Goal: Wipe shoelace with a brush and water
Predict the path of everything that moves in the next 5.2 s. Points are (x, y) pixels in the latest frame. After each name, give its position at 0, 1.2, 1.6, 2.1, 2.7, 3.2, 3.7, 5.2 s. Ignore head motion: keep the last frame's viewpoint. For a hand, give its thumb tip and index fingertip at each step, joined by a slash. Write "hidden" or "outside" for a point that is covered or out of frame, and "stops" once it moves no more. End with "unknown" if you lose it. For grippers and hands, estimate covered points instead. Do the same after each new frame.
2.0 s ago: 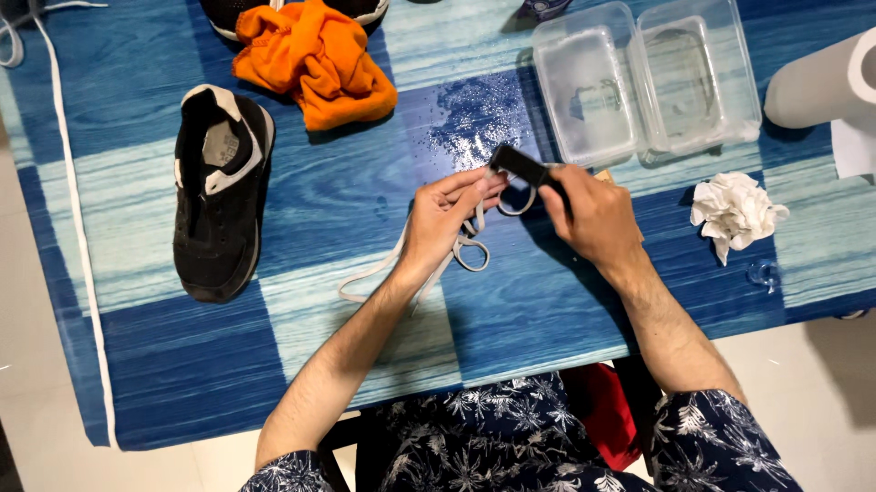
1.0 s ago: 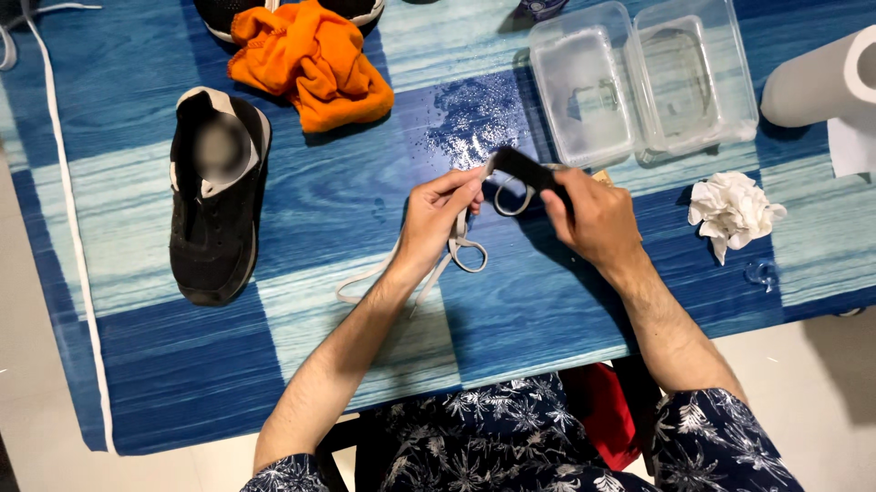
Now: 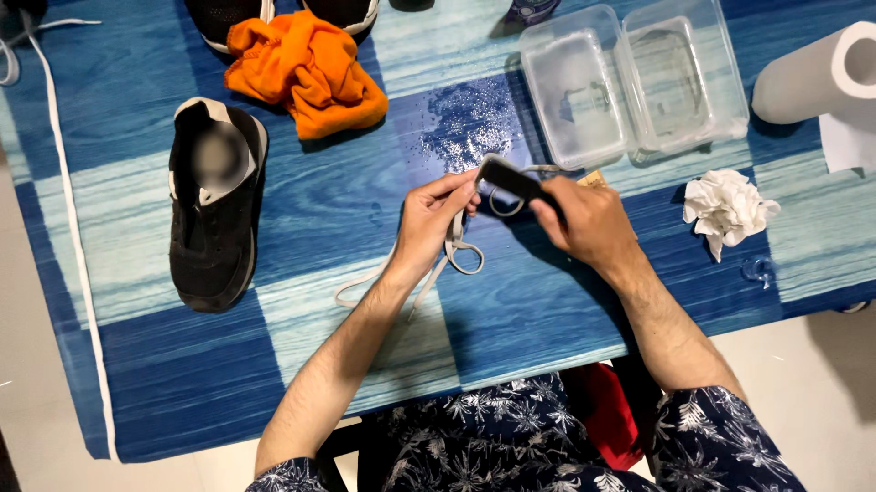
black cleaning brush: (523, 186) (518, 192) (524, 182) (521, 183) (554, 163) (523, 190) (519, 188) (524, 183)
left hand: (471, 185)/(476, 170) (474, 190)/(478, 172) (473, 187)/(476, 171) (467, 187)/(471, 170) (482, 194)/(489, 186) (475, 190)/(481, 177) stops
right hand: (538, 201)/(543, 191) (528, 205)/(536, 193) (538, 199)/(544, 187) (532, 203)/(539, 193) (563, 182)/(568, 181) (539, 209)/(545, 199) (531, 208)/(538, 199) (534, 202)/(541, 194)

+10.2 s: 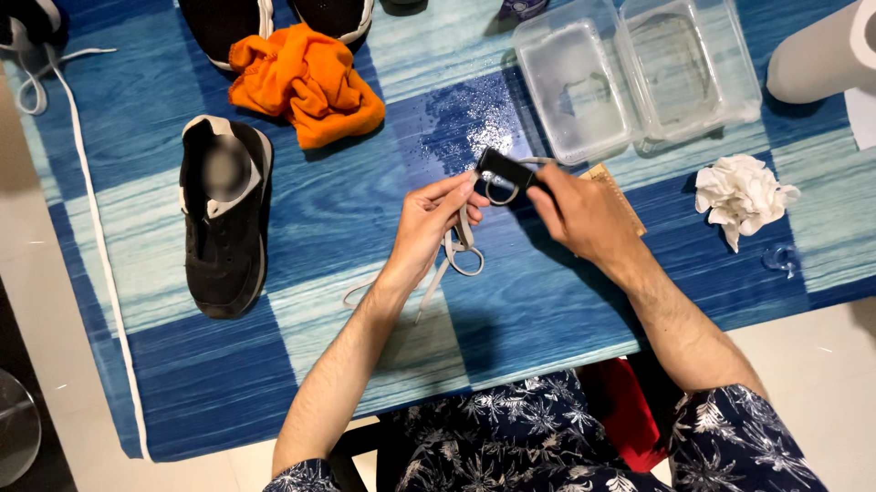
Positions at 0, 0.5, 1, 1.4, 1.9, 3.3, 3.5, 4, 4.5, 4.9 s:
black cleaning brush: (520, 175) (518, 176) (515, 177) (514, 187) (513, 185) (716, 105) (719, 102) (721, 97) (720, 99) (738, 89)
light grey shoelace: (456, 241) (455, 240) (454, 240) (454, 240) (454, 240) (473, 232) stops
left hand: (468, 188)/(475, 172) (467, 187)/(473, 172) (466, 186)/(473, 170) (464, 186)/(471, 171) (468, 189)/(474, 173) (482, 192)/(486, 186) stops
right hand: (531, 194)/(538, 185) (528, 194)/(534, 187) (525, 194)/(534, 186) (525, 202)/(531, 192) (523, 202)/(530, 192) (709, 108)/(726, 102) (713, 105)/(730, 101) (715, 100)/(731, 97) (713, 103)/(728, 100) (757, 88)/(732, 117)

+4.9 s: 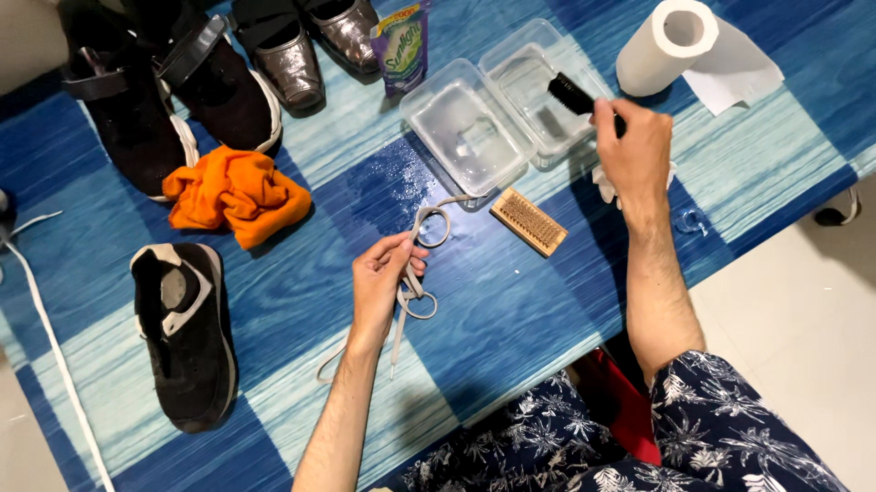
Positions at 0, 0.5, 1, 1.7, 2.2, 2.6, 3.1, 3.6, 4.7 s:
black cleaning brush: (586, 104) (578, 102) (522, 129) (481, 182) (447, 224) (450, 216) stops
right hand: (598, 100)/(591, 126) (597, 103)/(589, 122) (531, 139)/(534, 127) (499, 190)/(497, 189) (459, 234)/(461, 222) (463, 229)/(466, 216) stops

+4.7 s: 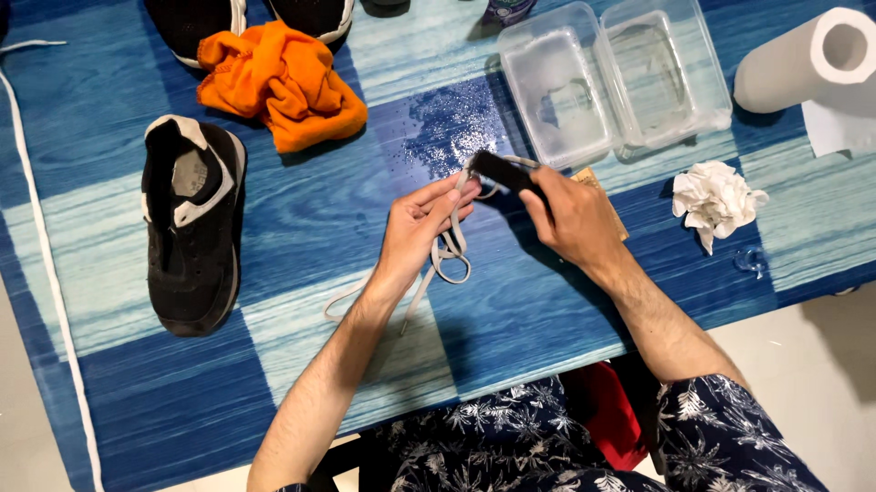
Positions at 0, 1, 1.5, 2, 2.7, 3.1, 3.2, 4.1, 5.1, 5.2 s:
left hand: (460, 192)/(466, 172) (463, 195)/(467, 174) (464, 197)/(467, 176) (439, 187)/(452, 176) (460, 197)/(470, 185) (461, 196)/(468, 177) stops

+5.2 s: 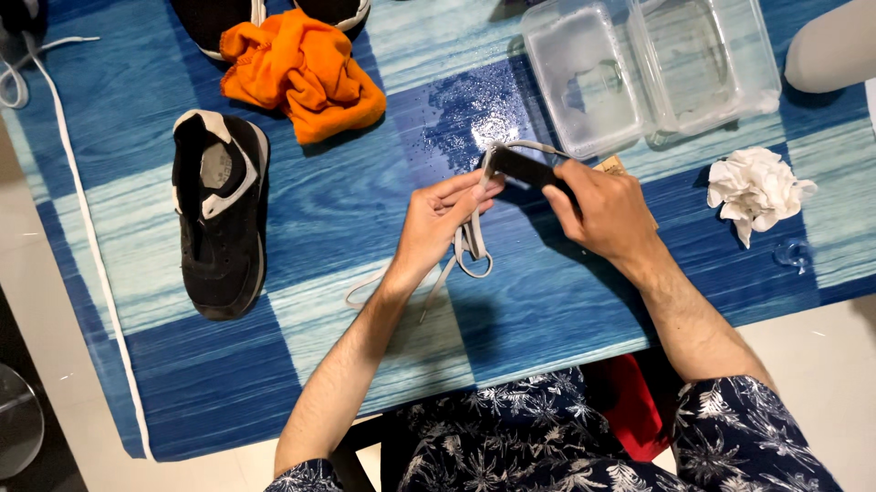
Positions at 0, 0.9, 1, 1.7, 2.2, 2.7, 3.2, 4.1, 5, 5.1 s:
black cleaning brush: (535, 172) (528, 185) (536, 167) (531, 173) (529, 176) (536, 168) (560, 162) (536, 173) (527, 182) (537, 170)
left hand: (486, 189)/(490, 168) (489, 196)/(489, 169) (487, 194)/(490, 168) (488, 195)/(490, 171) (489, 196)/(493, 173) (493, 198)/(499, 177) (490, 200)/(498, 189) (484, 192)/(490, 174) stops
right hand: (545, 190)/(553, 181) (542, 199)/(550, 187) (546, 188)/(555, 177) (547, 190)/(552, 180) (542, 193)/(550, 180) (547, 186)/(557, 174) (568, 180)/(578, 173) (549, 189)/(554, 181) (542, 195)/(550, 189) (549, 187)/(558, 177)

